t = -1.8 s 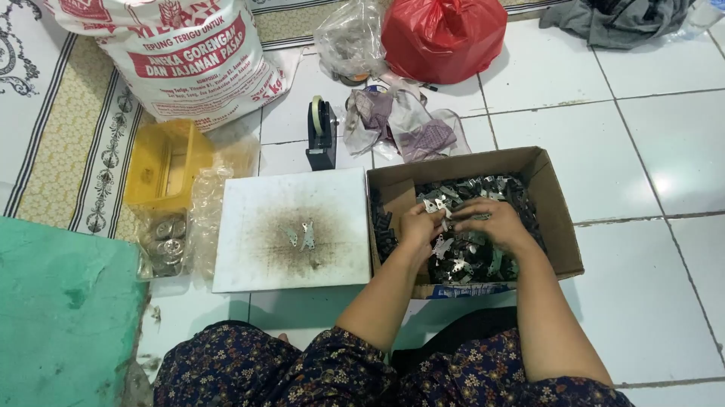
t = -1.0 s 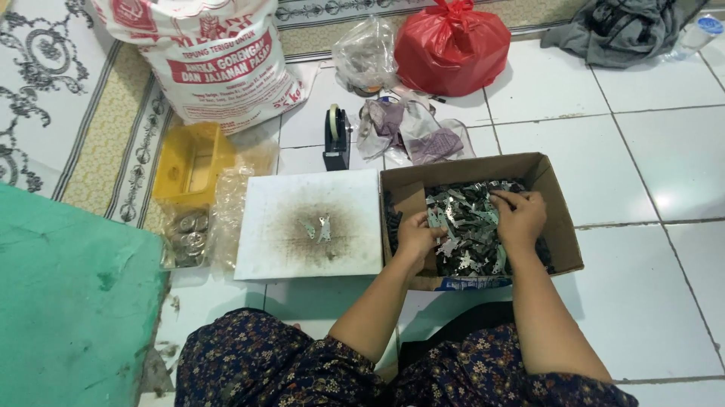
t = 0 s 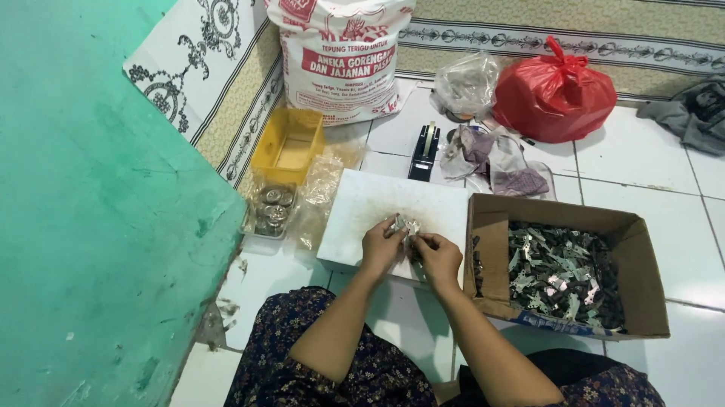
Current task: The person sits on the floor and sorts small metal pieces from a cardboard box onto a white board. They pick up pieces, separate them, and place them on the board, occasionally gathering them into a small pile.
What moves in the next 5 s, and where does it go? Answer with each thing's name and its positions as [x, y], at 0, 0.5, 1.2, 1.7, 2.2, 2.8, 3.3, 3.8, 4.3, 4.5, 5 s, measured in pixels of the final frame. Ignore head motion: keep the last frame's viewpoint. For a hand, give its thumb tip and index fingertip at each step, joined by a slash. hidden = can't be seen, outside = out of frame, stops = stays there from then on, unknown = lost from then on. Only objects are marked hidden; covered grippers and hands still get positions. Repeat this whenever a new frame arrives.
bunch of small metal pieces: hidden hidden hidden hidden [542, 270] [543, 266] [542, 262] [512, 243] [518, 243] [515, 242] [411, 228]
left hand: [408, 227]/[396, 216] [406, 226]/[404, 209] [512, 279]/[511, 280] [532, 278]/[535, 278] [544, 281]/[534, 269] [547, 281]/[540, 268] [546, 272]/[543, 264] [519, 251]/[504, 244] [521, 246]/[512, 241] [514, 245]/[506, 239] [410, 237]/[406, 232]
right hand: [415, 239]/[418, 237] [426, 241]/[426, 236] [534, 283]/[526, 269] [541, 280]/[538, 275] [551, 269]/[552, 255] [549, 268]/[552, 255] [548, 258]/[551, 249] [520, 274]/[515, 263] [540, 249]/[541, 244] [518, 246]/[524, 240] [412, 236]/[414, 228]

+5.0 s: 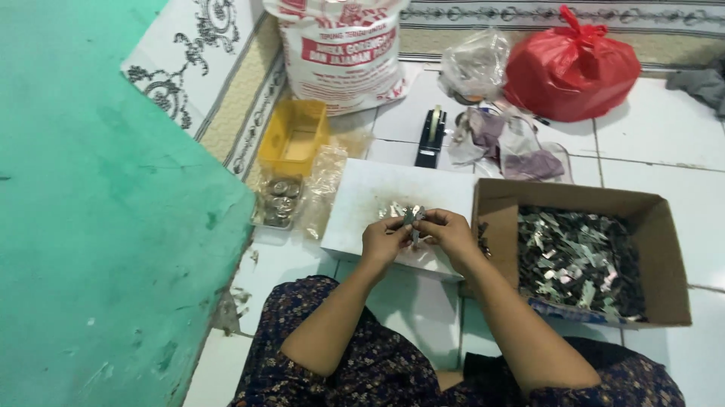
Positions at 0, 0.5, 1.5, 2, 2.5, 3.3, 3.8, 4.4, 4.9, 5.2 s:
bunch of small metal pieces: [412, 217] [391, 214] hidden hidden hidden hidden hidden hidden hidden hidden
bunch of small metal pieces: hidden hidden hidden hidden [554, 235] [562, 237] [558, 234] [464, 218] [396, 213] hidden
left hand: [411, 226]/[407, 221] [378, 216]/[374, 201] [528, 252]/[532, 244] [539, 242]/[532, 226] [557, 245]/[543, 234] [573, 250]/[559, 240] [567, 244]/[559, 237] [469, 232]/[463, 215] [386, 213]/[372, 196] [392, 209]/[389, 194]
right hand: [413, 225]/[416, 217] [406, 223]/[413, 211] [588, 255]/[592, 249] [579, 252]/[584, 247] [584, 238]/[592, 229] [574, 243]/[576, 232] [572, 241]/[576, 234] [479, 225]/[481, 216] [414, 210]/[419, 196] [441, 218]/[443, 206]

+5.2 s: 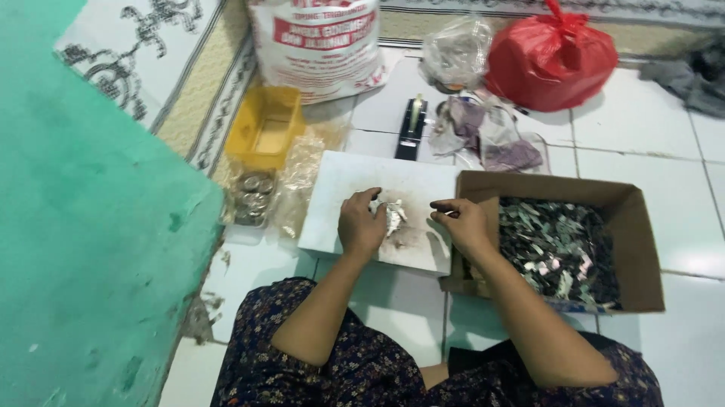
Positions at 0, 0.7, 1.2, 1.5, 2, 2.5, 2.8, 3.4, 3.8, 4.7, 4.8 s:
bunch of small metal pieces: hidden hidden hidden hidden [553, 228] [549, 224] [549, 221] [562, 218] [477, 220] [368, 207] [373, 209]
left hand: [383, 207]/[379, 191] [534, 250]/[539, 240] [535, 237]/[535, 235] [539, 229]/[536, 228] [566, 232]/[541, 219] [554, 231]/[539, 215] [556, 225]/[552, 208] [559, 225]/[552, 216] [475, 227]/[463, 218] [357, 212]/[354, 200] [360, 213]/[358, 201]
right hand: [433, 215]/[435, 202] [589, 255]/[591, 246] [569, 239]/[573, 225] [564, 243]/[561, 237] [562, 242]/[570, 233] [563, 232]/[565, 231] [562, 235]/[561, 233] [563, 226]/[561, 221] [474, 234]/[479, 222] [382, 212]/[390, 204] [386, 214]/[391, 205]

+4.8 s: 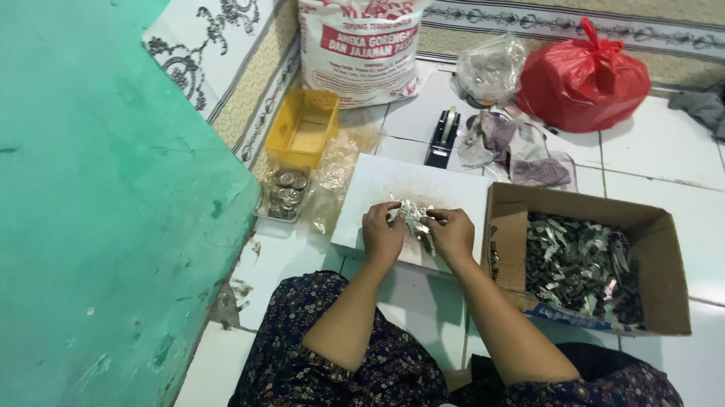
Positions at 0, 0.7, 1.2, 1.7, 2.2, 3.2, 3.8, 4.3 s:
bunch of small metal pieces: hidden hidden hidden hidden [583, 261] [572, 273] [581, 254] [542, 258]
left hand: [400, 217]/[399, 205] [571, 271]/[577, 263] [608, 279]/[599, 269] [593, 264]/[586, 257] [588, 262]/[582, 252] [583, 259]/[569, 255] [591, 258]/[576, 251] [553, 262]/[537, 251]
right hand: [424, 220]/[429, 212] [626, 267]/[633, 262] [617, 294]/[617, 295] [626, 295]/[619, 297] [604, 280]/[606, 276] [611, 272]/[625, 265] [605, 291]/[610, 284] [618, 296]/[622, 284]

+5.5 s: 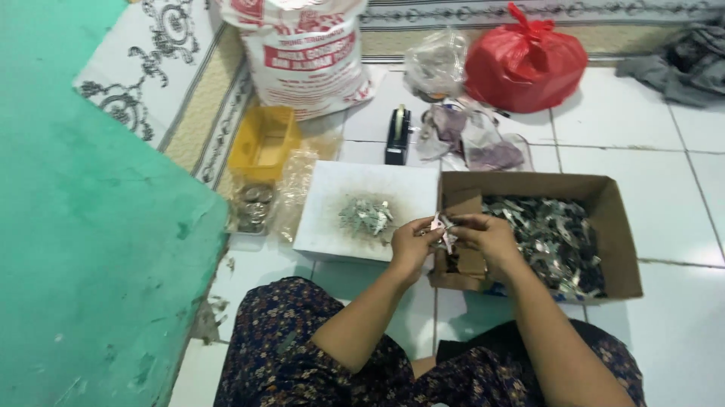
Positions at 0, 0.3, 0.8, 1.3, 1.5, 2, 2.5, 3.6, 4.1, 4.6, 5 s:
bunch of small metal pieces: [441, 228] [375, 220] [354, 214] hidden hidden hidden hidden hidden hidden hidden hidden
bunch of small metal pieces: hidden hidden hidden hidden hidden hidden hidden hidden [522, 235] [507, 218] [501, 236]
left hand: [444, 229]/[435, 219] [376, 220]/[366, 210] [339, 202]/[336, 190] [442, 222]/[443, 212] [499, 243]/[504, 235] [527, 253]/[531, 248] [524, 236]/[521, 233] [531, 244]/[530, 236] [529, 231]/[523, 227] [520, 221]/[514, 217] [508, 235]/[500, 225]
right hand: [450, 230]/[454, 217] [376, 222]/[382, 212] [367, 219]/[369, 207] [474, 212]/[476, 199] [541, 237]/[545, 229] [549, 259]/[553, 258] [540, 242]/[543, 235] [559, 230]/[572, 229] [559, 225]/[567, 219] [557, 262]/[562, 265] [565, 258]/[563, 266]

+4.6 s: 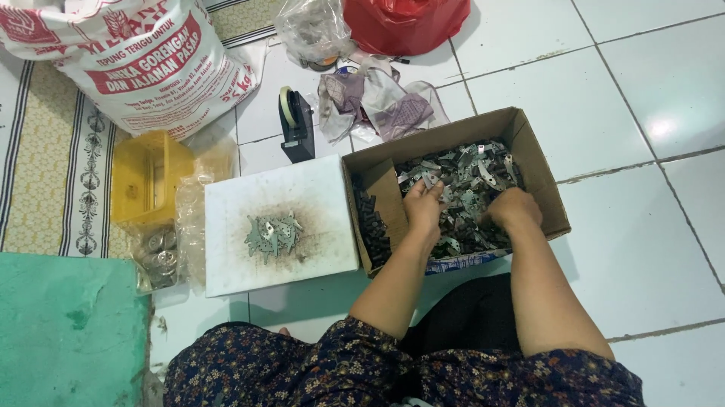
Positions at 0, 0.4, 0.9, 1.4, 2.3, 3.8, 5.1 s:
bunch of small metal pieces: [429, 181] [427, 204] [406, 205] [277, 235] hidden hidden hidden
left hand: [441, 182]/[437, 177] [433, 201]/[425, 190] [411, 209]/[401, 192] [282, 243]/[270, 227] [282, 228]/[277, 213] [451, 173]/[451, 168] [417, 202]/[415, 190]
right hand: [492, 213]/[497, 213] [498, 206]/[499, 214] [419, 213]/[423, 201] [288, 238]/[295, 225] [335, 215]/[333, 202] [480, 180]/[481, 176] [475, 192]/[475, 187]

